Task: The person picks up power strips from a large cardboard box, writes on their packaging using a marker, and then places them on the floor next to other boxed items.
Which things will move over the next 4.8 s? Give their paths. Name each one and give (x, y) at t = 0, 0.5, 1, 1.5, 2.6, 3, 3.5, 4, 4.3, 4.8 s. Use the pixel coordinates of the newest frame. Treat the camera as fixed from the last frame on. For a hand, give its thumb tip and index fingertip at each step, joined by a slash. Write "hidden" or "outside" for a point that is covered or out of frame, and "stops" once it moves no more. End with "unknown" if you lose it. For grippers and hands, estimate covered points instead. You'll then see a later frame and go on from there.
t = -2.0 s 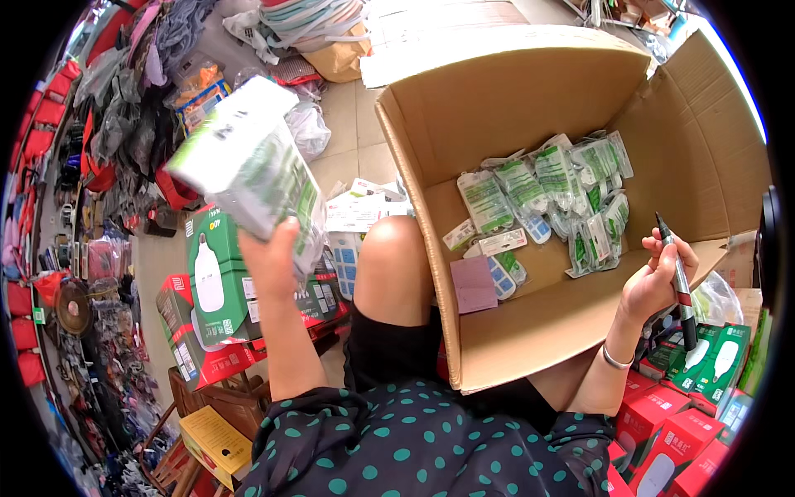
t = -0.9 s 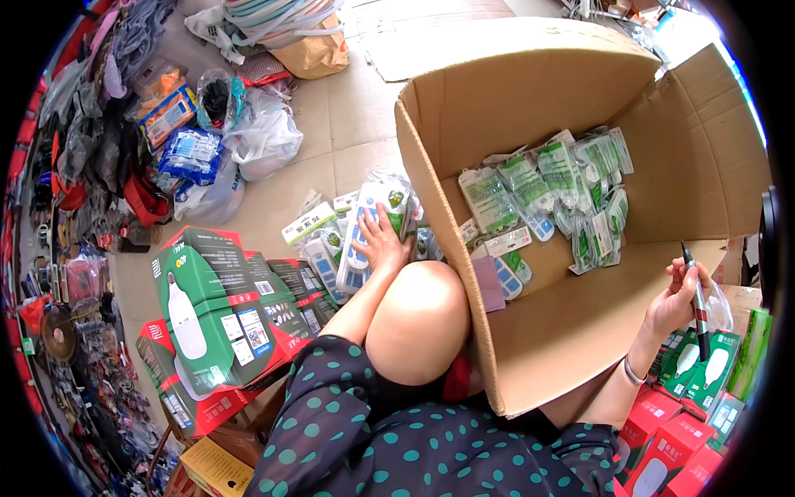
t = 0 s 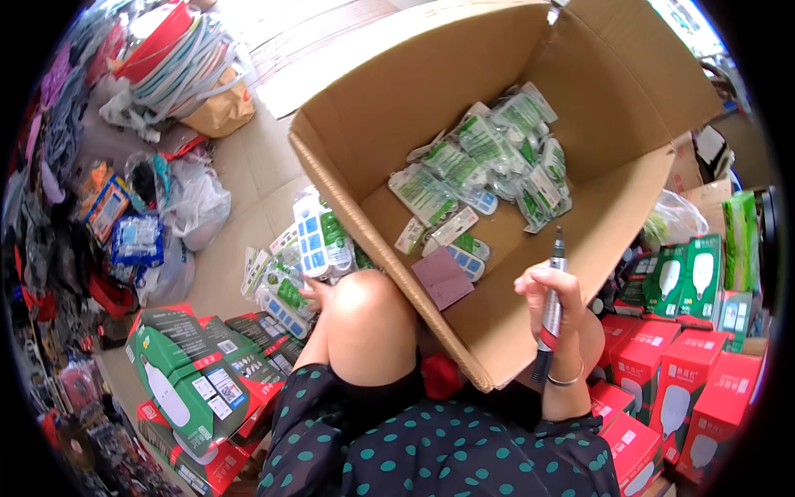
black marker pen: (551, 306) (570, 325) (571, 286) (562, 238) (547, 249) (651, 207) (586, 214) (614, 182) (559, 232) (554, 264)
large open cardboard box: (491, 193) (491, 193) (487, 191) (479, 172) (475, 133) (506, 124) (510, 111) (454, 120) (446, 152) (446, 165)
left hand: (341, 296)/(299, 291) (414, 98)/(411, 63) (294, 109)/(311, 66) (281, 117)/(271, 111) (337, 101)/(342, 93) (477, 172)/(519, 152) (445, 131)/(445, 105) (532, 241)/(526, 228) (526, 282)/(516, 273) (385, 150)/(374, 141)
right hand: (524, 281)/(535, 272) (548, 305)/(561, 289) (552, 276)/(577, 254) (555, 224)/(568, 207) (544, 245)/(544, 235) (648, 198)/(661, 192) (555, 211)/(586, 192) (603, 171)/(618, 165) (541, 226)/(556, 212) (544, 267)/(551, 241)

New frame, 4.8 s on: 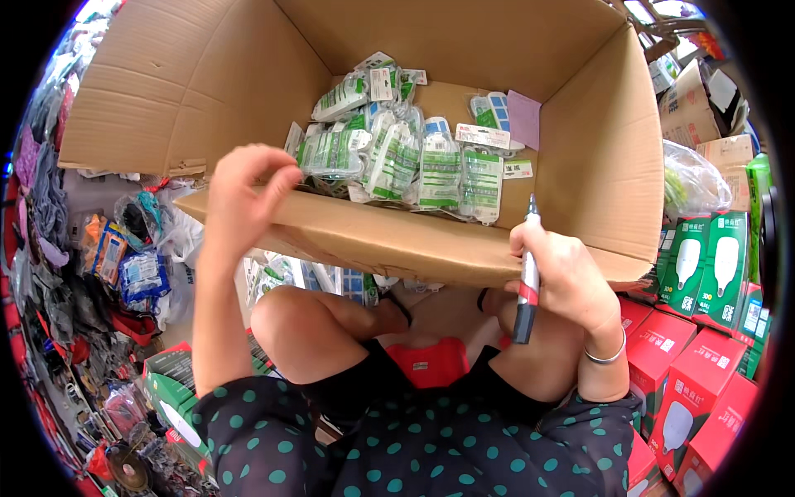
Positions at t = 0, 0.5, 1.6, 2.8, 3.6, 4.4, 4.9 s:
black marker pen: (529, 273) (516, 294) (549, 270) (455, 375) (472, 354) (582, 345) (613, 295)
large open cardboard box: (416, 143) (428, 142) (415, 122) (415, 122) (415, 122) (415, 122) (432, 132)
packaged white power strip: (335, 153) (335, 153) (338, 126) (380, 273) (369, 280) (282, 291) hidden
left hand: (295, 173)/(284, 165) (348, 136)/(347, 121) (295, 224)/(299, 238) (337, 352)/(344, 321) (337, 356)/(333, 318) (301, 335)/(293, 315) (315, 41)/(335, 25)
right hand: (519, 274)/(523, 246) (520, 287)/(514, 276) (523, 256)/(545, 241) (400, 352)/(408, 349) (412, 324)/(419, 322) (579, 321)/(580, 303) (603, 303)/(615, 248)

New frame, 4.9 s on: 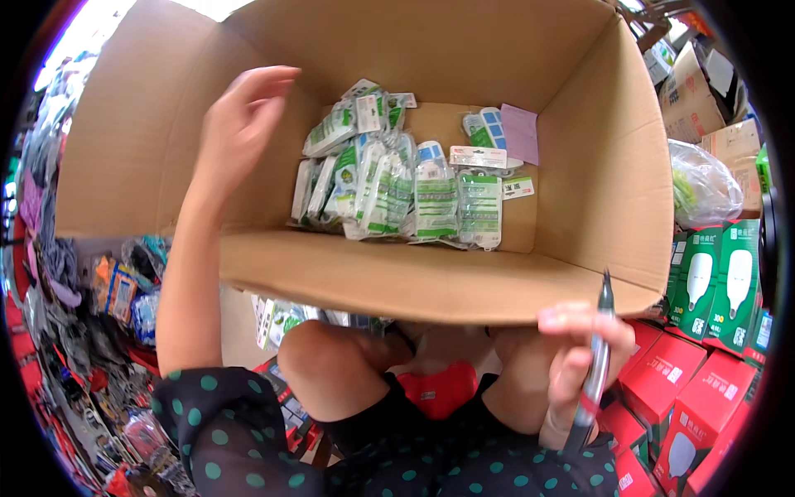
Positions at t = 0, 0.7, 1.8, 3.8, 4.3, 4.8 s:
black marker pen: (595, 367) (655, 305) (409, 413) (434, 429) (430, 432) (473, 461)
large open cardboard box: (416, 168) (454, 132) (339, 258) stops
packaged white power strip: (386, 189) (388, 193) (325, 390) (348, 407) (346, 408) (313, 420)
packaged white power strip: hidden hidden (273, 397) outside stops
left hand: (273, 96)/(291, 74) (389, 196)/(360, 166) (317, 391)/(294, 356) (362, 398)/(384, 417) (359, 399)/(388, 417) (316, 411)/(365, 399)
right hand: (581, 376)/(604, 310) (627, 341)/(624, 325) (383, 410)/(395, 389) (384, 414)/(383, 416) (381, 416)/(384, 418) (426, 434)/(435, 436)

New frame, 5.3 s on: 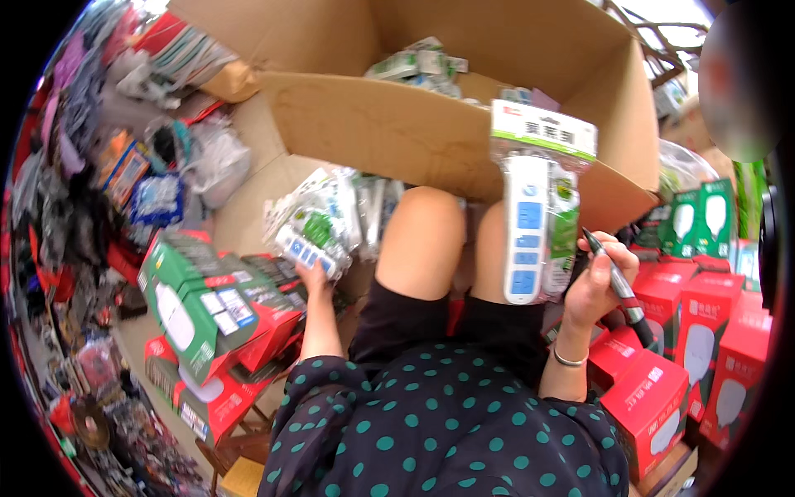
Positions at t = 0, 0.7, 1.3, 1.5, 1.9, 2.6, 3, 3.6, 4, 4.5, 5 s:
black marker pen: (619, 286) (570, 321) (542, 286) (536, 285) (543, 283) (597, 284) (628, 199) (649, 191) (650, 183) (622, 189) (638, 293)
large open cardboard box: (453, 89) (453, 89) (453, 89) (453, 89) (453, 89) (453, 89) (495, 85) (514, 102) (510, 112) (482, 96) (482, 96)
packaged white power strip: (316, 236) (351, 234) (351, 234) (351, 234) (351, 234) hidden hidden hidden hidden hidden hidden
packaged white power strip: (539, 209) (544, 238) (479, 236) (473, 236) (474, 236) (310, 231) (336, 227) stops
packaged white power strip: hidden hidden hidden hidden hidden hidden (499, 134) (499, 134) (503, 145) (550, 66) (532, 175)
left hand: (322, 253)/(304, 249) (461, 262)/(508, 224) (437, 254)/(476, 226) (438, 256)/(473, 229) (442, 257)/(476, 234) (328, 246)/(291, 232) (319, 149)/(293, 128) (476, 120)/(480, 101) (497, 147)/(500, 139) (487, 99)/(502, 108) (453, 223)/(439, 194)
right hand: (605, 257)/(614, 251) (539, 305)/(564, 275) (508, 256)/(518, 250) (503, 254)/(511, 249) (513, 250)/(521, 249) (581, 255)/(588, 250) (612, 164)/(621, 152) (624, 186)/(645, 178) (624, 185)/(644, 173) (612, 161)/(629, 158) (624, 281)/(617, 243)

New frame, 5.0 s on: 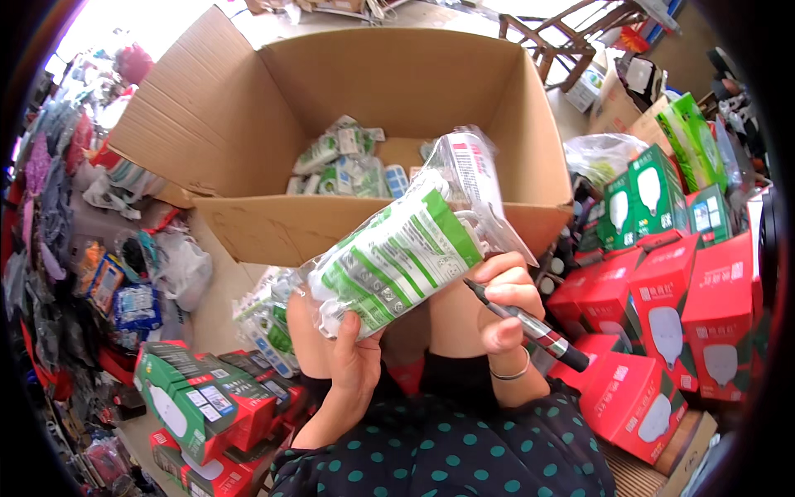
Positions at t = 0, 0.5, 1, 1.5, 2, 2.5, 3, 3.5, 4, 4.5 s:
black marker pen: (528, 326) (505, 321) (511, 320) (547, 309) (539, 295) (555, 216) (563, 207) (570, 199) (576, 193) (571, 203)
large open cardboard box: (385, 149) (385, 149) (385, 149) (385, 149) (385, 149) (402, 177) (415, 169) (407, 165) (410, 159) (412, 160)
packaged white power strip: (404, 248) (417, 288) (421, 285) (289, 272) (271, 331) hidden hidden hidden hidden hidden
left hand: (349, 311)/(337, 286) (382, 326)/(373, 305) (384, 325)/(375, 304) (262, 339)/(238, 324) (287, 371)/(276, 360) (334, 127)/(339, 112) (395, 223)/(400, 204) (405, 224)/(411, 207) (401, 227)/(402, 224) (398, 206)/(400, 204)
right hand: (505, 322)/(492, 287) (457, 306)/(468, 301) (462, 298)/(471, 296) (527, 288)/(528, 289) (521, 275)/(523, 272) (538, 207)/(548, 199) (570, 208)/(573, 208) (557, 200)/(560, 201) (562, 203)/(564, 204) (565, 206)/(569, 206)

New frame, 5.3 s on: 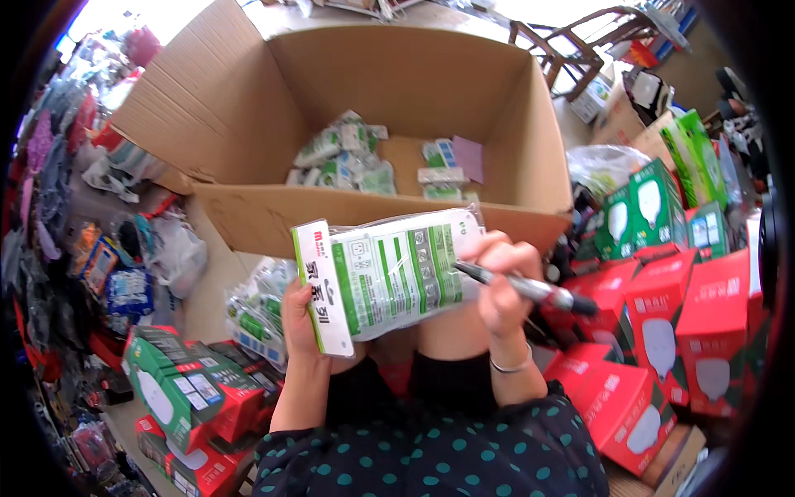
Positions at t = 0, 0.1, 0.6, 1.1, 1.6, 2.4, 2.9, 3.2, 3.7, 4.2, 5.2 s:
black marker pen: (527, 288) (503, 292) (487, 302) (503, 292) (527, 295) (554, 249) (564, 221) (562, 220) (559, 218) (560, 271) (512, 312)
large open cardboard box: (385, 149) (385, 149) (385, 149) (385, 149) (385, 149) (385, 149) (398, 149) (411, 136) (397, 151) (391, 154) (391, 154)
packaged white power strip: (388, 276) (398, 291) (395, 301) (396, 296) (203, 321) (295, 281) hidden hidden hidden hidden hidden
packaged white power strip: (342, 179) (342, 179) (342, 179) (342, 179) (342, 179) (342, 179) (342, 179) (337, 188) (336, 160) (313, 183) (426, 308)
left hand: (303, 287)/(323, 260) (320, 305)/(341, 275) (330, 315)/(345, 285) (327, 314)/(342, 281) (204, 343)/(203, 330) (281, 263)/(281, 259) (322, 168)/(318, 165) (337, 200)/(319, 201) (315, 164)/(320, 165) (251, 227)/(264, 206) (419, 364)/(417, 362)
right hand: (490, 276)/(497, 266) (462, 283)/(470, 276) (439, 286)/(448, 282) (463, 275)/(469, 272) (510, 270)/(510, 268) (532, 227)/(539, 224) (559, 221)/(565, 218) (565, 200)/(557, 211) (540, 202)/(547, 204) (533, 245)/(538, 242) (468, 299)/(473, 294)

